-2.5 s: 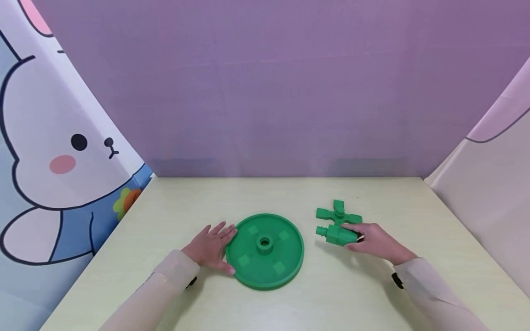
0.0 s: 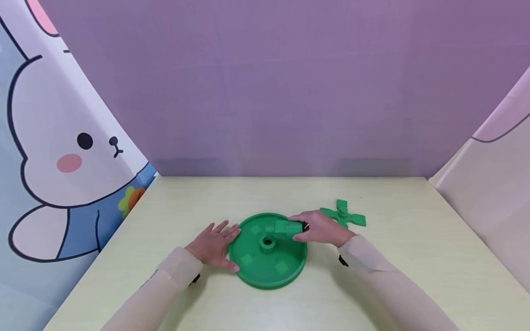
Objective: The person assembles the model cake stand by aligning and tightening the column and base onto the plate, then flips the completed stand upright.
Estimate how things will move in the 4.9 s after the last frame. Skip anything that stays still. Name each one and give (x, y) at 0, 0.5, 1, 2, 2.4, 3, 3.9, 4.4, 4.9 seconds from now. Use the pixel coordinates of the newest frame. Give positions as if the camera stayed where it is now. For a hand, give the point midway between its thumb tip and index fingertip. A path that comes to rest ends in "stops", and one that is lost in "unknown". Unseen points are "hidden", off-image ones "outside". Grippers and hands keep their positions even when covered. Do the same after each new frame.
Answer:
green hexagonal column: (286, 230) (282, 230) (279, 229) (269, 230) (267, 231) stops
right hand: (290, 231) (285, 230) (276, 222) (259, 226) (258, 228) (262, 223) stops

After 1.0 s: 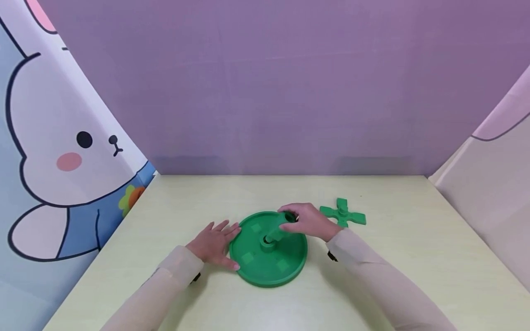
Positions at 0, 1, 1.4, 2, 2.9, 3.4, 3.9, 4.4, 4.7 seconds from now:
green hexagonal column: (280, 228) (270, 228) (268, 230) stops
right hand: (277, 221) (260, 225) (259, 227) (262, 222) stops

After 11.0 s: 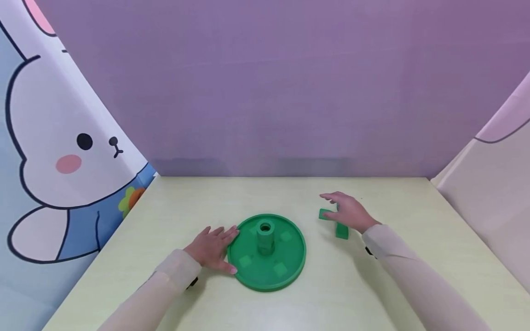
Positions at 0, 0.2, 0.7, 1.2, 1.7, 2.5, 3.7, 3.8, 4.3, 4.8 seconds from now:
green cross-shaped base: (340, 221) (340, 221) (340, 221) (343, 218) (342, 217) (342, 217) (331, 211) (329, 211) (313, 209) (297, 208)
right hand: (320, 206) (331, 207) (348, 209) (350, 219) (351, 222) (349, 219) (335, 212) (332, 211) (316, 209) (301, 207)

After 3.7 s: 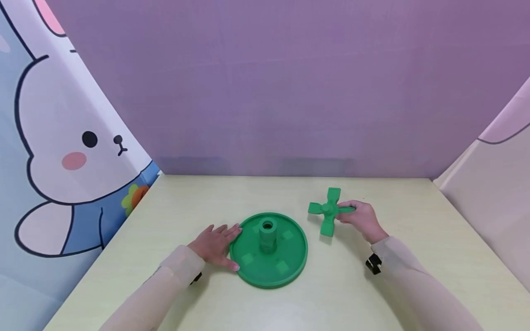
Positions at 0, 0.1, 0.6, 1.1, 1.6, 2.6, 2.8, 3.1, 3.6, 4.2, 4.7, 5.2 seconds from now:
green cross-shaped base: (330, 211) (328, 210) (311, 208) (295, 206) (282, 208) (272, 212) (269, 212) (267, 216) (265, 218) stops
right hand: (335, 211) (332, 211) (316, 209) (300, 207) (288, 208) (278, 217) (276, 220) (274, 222) (275, 228) (271, 232) stops

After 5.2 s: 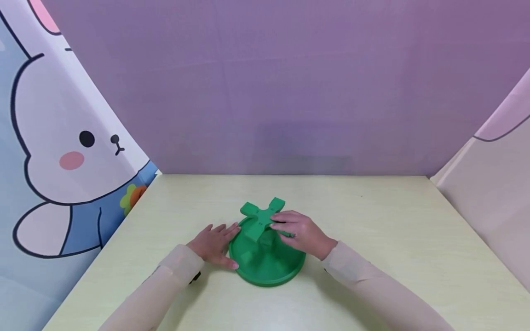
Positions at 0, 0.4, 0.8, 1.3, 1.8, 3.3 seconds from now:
right hand: (274, 232) (271, 233) (271, 235) (277, 224) (275, 215) unknown

